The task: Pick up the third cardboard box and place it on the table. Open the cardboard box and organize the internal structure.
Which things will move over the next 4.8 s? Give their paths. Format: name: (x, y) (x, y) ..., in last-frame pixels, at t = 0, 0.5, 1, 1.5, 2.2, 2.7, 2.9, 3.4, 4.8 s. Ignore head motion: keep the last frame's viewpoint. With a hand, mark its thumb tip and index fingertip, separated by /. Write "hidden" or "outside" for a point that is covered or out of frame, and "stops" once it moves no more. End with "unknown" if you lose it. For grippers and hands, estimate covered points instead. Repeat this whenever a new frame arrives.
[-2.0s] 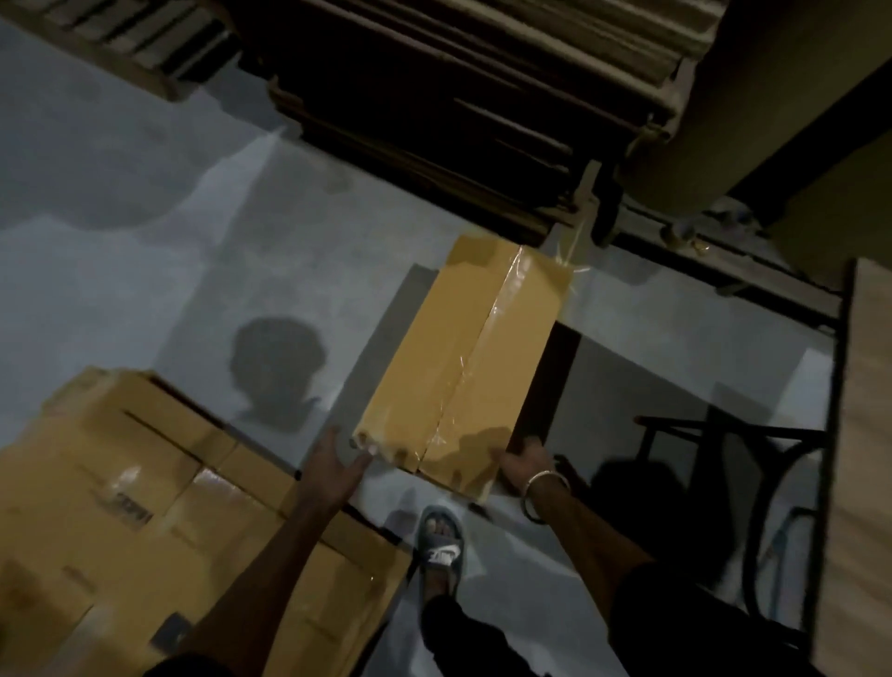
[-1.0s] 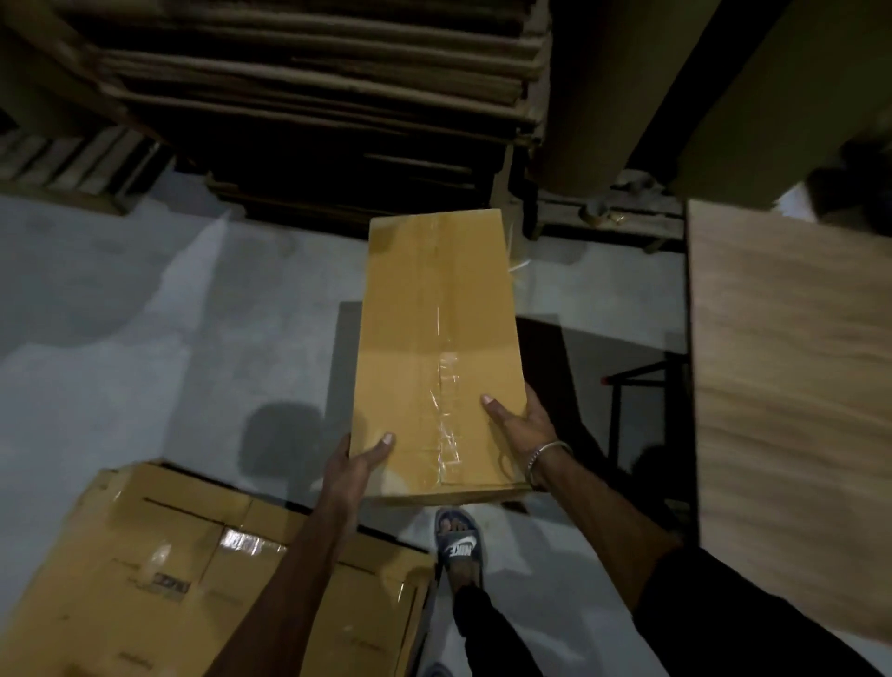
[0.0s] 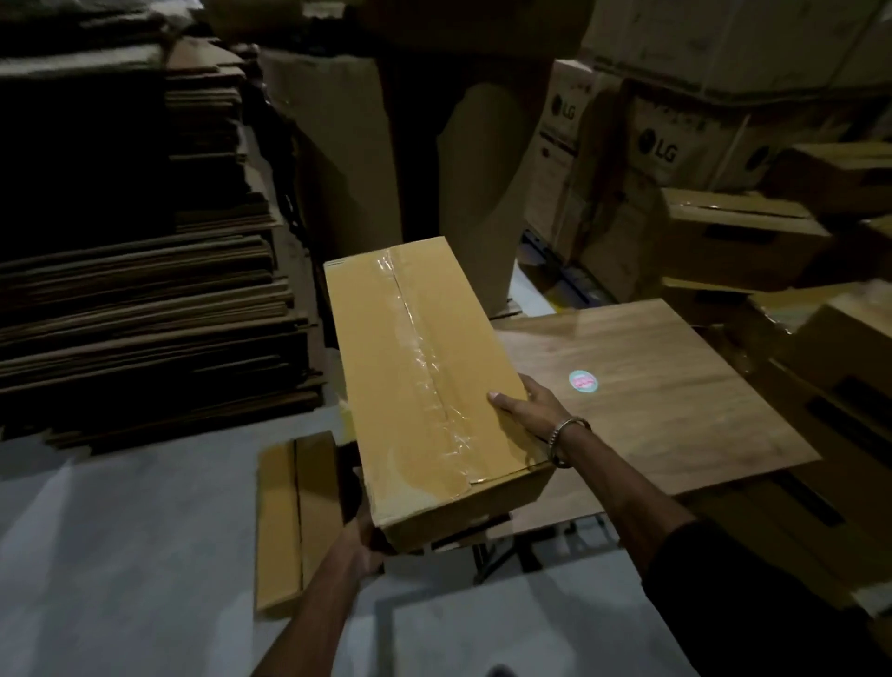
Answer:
brown Crompton cardboard box: (432, 384) (460, 319) (550, 333) (607, 320) (624, 319) (627, 316) (630, 315) (623, 309) (612, 333)
left hand: (402, 480)/(415, 498) (418, 413)/(434, 418) (509, 400)/(534, 408) (560, 361)/(577, 385) (628, 355)/(573, 343) (645, 356)/(579, 340) (646, 347)/(580, 338) (582, 336)/(604, 315) (578, 379)/(550, 375)
right hand: (490, 392)/(506, 379) (518, 320)/(523, 320) (600, 335)/(604, 332) (654, 345)/(666, 344) (629, 333)/(665, 312) (632, 335)/(658, 314) (635, 328)/(657, 313) (626, 338)/(657, 313) (573, 353)/(552, 319)

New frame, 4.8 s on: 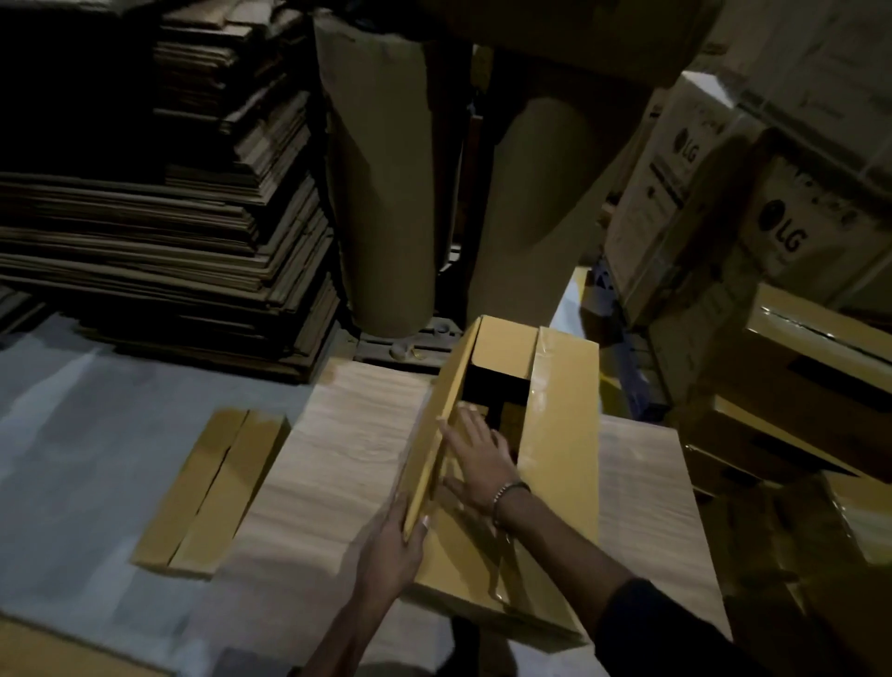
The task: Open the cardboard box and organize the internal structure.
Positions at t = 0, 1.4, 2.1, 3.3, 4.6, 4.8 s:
brown Crompton cardboard box: (505, 475) (506, 462) (497, 457) (514, 464) (511, 453) (519, 442)
left hand: (424, 517)/(407, 491) (441, 459)/(430, 437) (557, 526)/(540, 513) (601, 596)/(587, 544) (532, 401)/(527, 386) (524, 394)/(522, 371)
right hand: (442, 478)/(438, 423) (474, 364)/(456, 349) (538, 436)/(572, 416) (592, 521)/(595, 518) (577, 386)/(581, 364) (571, 398)/(578, 353)

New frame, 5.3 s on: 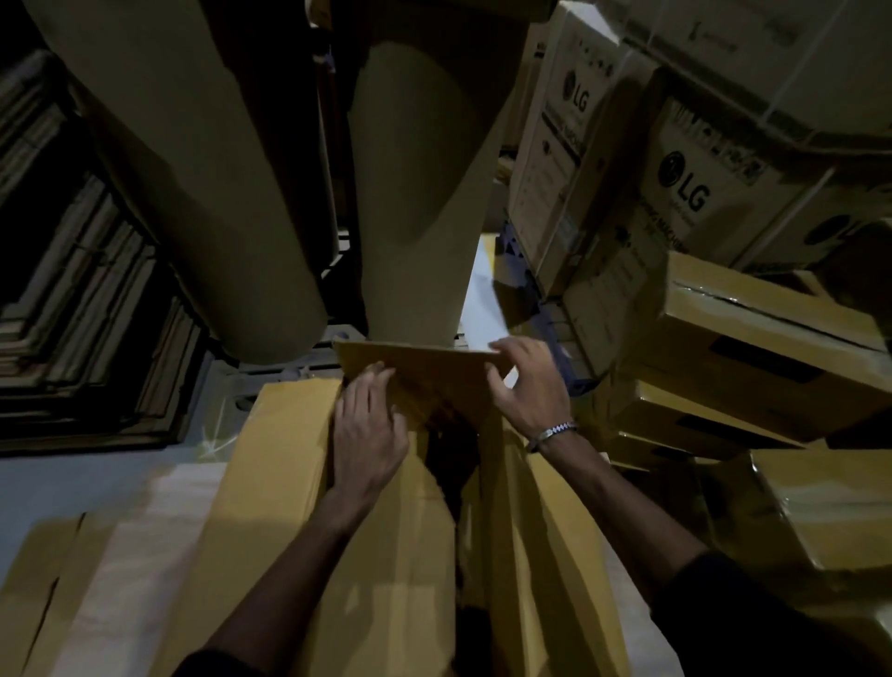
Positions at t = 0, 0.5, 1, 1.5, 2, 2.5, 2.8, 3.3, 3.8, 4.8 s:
brown Crompton cardboard box: (404, 516) (409, 496) (412, 503) (409, 553) (418, 662) outside outside outside outside outside
left hand: (393, 416)/(386, 374) (366, 401)/(366, 363) (363, 392)/(354, 368) (356, 472)/(354, 430) outside outside outside outside outside outside
right hand: (491, 367)/(495, 342) (462, 405)/(462, 364) (466, 394)/(470, 368) (477, 450)/(474, 403) outside outside outside outside outside outside

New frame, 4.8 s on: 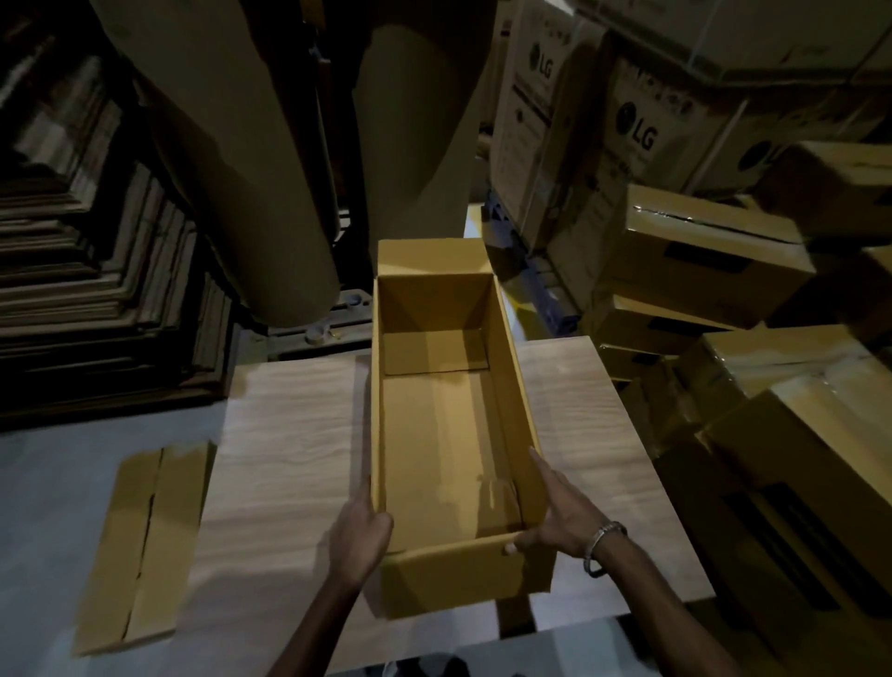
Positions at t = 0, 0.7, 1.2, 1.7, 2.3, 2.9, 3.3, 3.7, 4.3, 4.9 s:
brown Crompton cardboard box: (446, 426) (510, 403) (546, 402) (605, 400) (555, 403) (507, 432) (531, 447) (516, 445) (481, 436) (466, 425)
left hand: (385, 517)/(380, 481) (483, 472)/(451, 462) (567, 464)/(521, 463) (614, 455)/(552, 456) (564, 466)/(527, 442) (624, 529)/(573, 480) (587, 529)/(562, 493) (495, 517)/(482, 470) (432, 511)/(397, 490) (426, 511)/(414, 478)
right hand: (507, 554)/(532, 445) (592, 543)/(592, 527) (608, 560)/(601, 514) (670, 536)/(687, 425) (603, 534)/(622, 424) (608, 563)/(593, 513) (602, 559)/(609, 458) (539, 503)/(540, 450) (480, 463)/(495, 428) (409, 462)/(422, 401)

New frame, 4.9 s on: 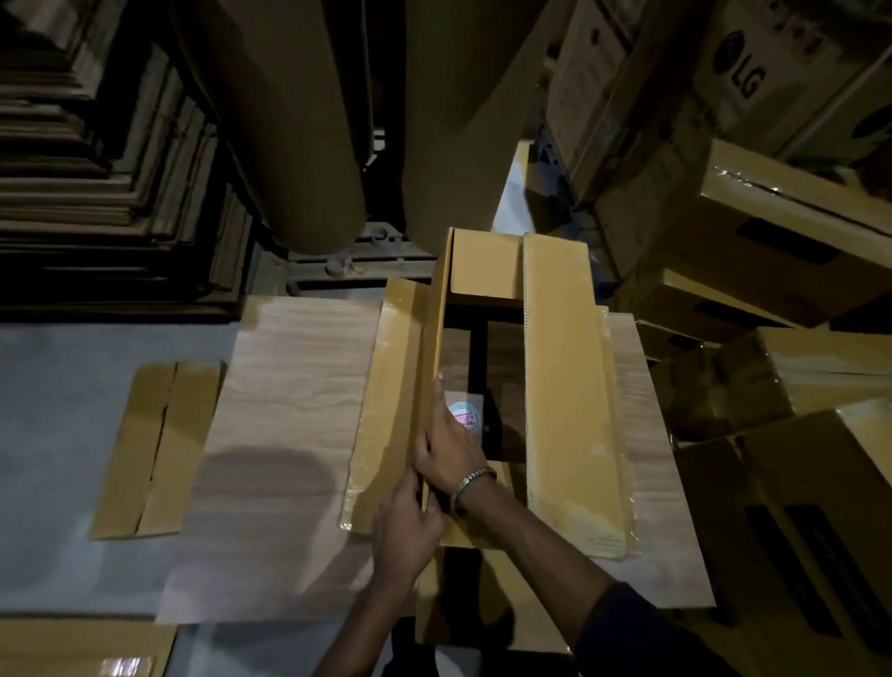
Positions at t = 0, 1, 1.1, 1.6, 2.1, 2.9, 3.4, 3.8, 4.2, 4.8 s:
brown Crompton cardboard box: (488, 405) (503, 416) (505, 418) (509, 402) (540, 426) (550, 419) (544, 411) (532, 411) (529, 410) (557, 422)
left hand: (433, 491)/(424, 452) (446, 462)/(427, 441) (445, 465)/(421, 439) (544, 487)/(525, 486) (653, 521)/(647, 500) (677, 524)/(619, 518) (648, 522)/(624, 513) (652, 504)/(618, 492) (651, 500)/(624, 486) (507, 539)/(483, 510)
right hand: (421, 435)/(444, 371) (439, 287)/(453, 246) (442, 285)/(451, 248) (518, 418)/(531, 368) (650, 412)/(655, 386) (626, 439)/(640, 418) (608, 419)/(620, 429) (598, 327)/(608, 329) (577, 354)/(595, 316) (534, 444)/(536, 456)

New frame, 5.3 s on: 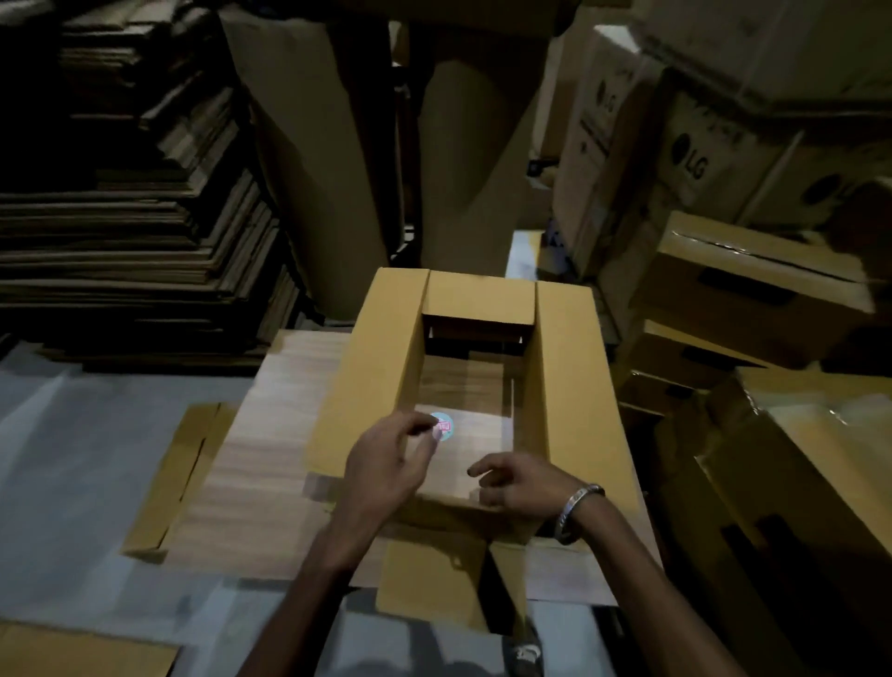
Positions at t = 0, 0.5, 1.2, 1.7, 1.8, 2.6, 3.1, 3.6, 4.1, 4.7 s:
brown Crompton cardboard box: (467, 412) (456, 423) (467, 421) (470, 405) (472, 402) (484, 359) (479, 380) (477, 384) (481, 391) (448, 417)
left hand: (433, 429)/(433, 422) (428, 528)/(434, 497) (455, 478)/(446, 470) (476, 367)/(470, 348) (478, 359)/(467, 333) (485, 295)/(487, 259) (490, 295)/(485, 279) (472, 323)/(468, 291) (402, 414)/(379, 386) (377, 438)/(373, 411)
right hand: (472, 490)/(467, 471) (475, 546)/(483, 505) (465, 507)/(466, 486) (512, 360)/(514, 330) (515, 359)/(517, 318) (547, 276)/(549, 231) (528, 295)/(520, 284) (531, 299)/(527, 282) (524, 430)/(563, 391) (492, 420)/(511, 388)

